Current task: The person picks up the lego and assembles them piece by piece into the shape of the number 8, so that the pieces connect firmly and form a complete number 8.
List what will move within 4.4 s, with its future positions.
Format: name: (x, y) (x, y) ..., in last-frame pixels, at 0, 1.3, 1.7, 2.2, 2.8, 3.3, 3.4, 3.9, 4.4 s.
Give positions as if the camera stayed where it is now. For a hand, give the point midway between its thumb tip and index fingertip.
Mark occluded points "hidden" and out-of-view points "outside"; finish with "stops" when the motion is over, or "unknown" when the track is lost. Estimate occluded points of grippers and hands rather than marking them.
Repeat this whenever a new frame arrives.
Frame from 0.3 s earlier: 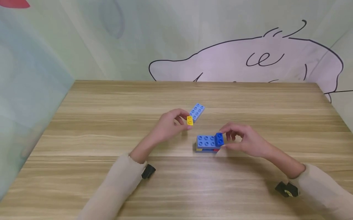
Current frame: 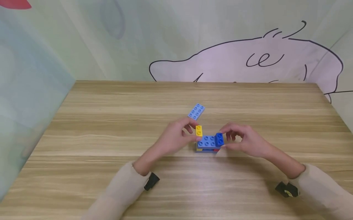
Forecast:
small yellow brick: (199, 131) (202, 138) stops
left hand: (193, 132) (196, 139) stops
right hand: (214, 140) (214, 140) (214, 140) (214, 140) (214, 140) (214, 140) (213, 140) (211, 130) (204, 116)

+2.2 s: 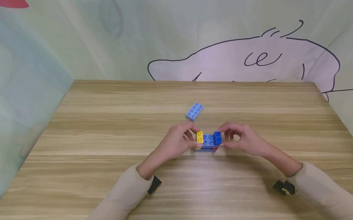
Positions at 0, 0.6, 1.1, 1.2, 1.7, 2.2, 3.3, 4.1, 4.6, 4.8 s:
light blue 2x4 brick: (194, 111) (194, 111) (194, 111) (194, 111) (194, 111) (194, 111) (196, 114) (213, 118) (214, 122) (212, 128)
right hand: (213, 138) (213, 138) (212, 139) (212, 138) (209, 128) (203, 115) (194, 112) (211, 119) (214, 124) (213, 130)

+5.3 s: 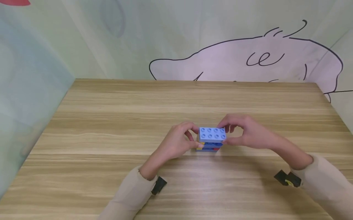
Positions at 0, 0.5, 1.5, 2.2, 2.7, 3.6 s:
small yellow brick: (202, 144) (202, 144) (201, 145) hidden hidden (200, 129)
light blue 2x4 brick: (212, 134) (213, 135) (212, 135) (212, 136) (212, 136) (209, 120)
multicolored lego assembly: (210, 146) (210, 146) (209, 147) (209, 147) (209, 147) (208, 139)
left hand: (194, 139) (195, 139) (197, 135) (196, 136) (196, 136) (193, 120)
right hand: (212, 136) (213, 136) (212, 136) (212, 137) (212, 137) (210, 121)

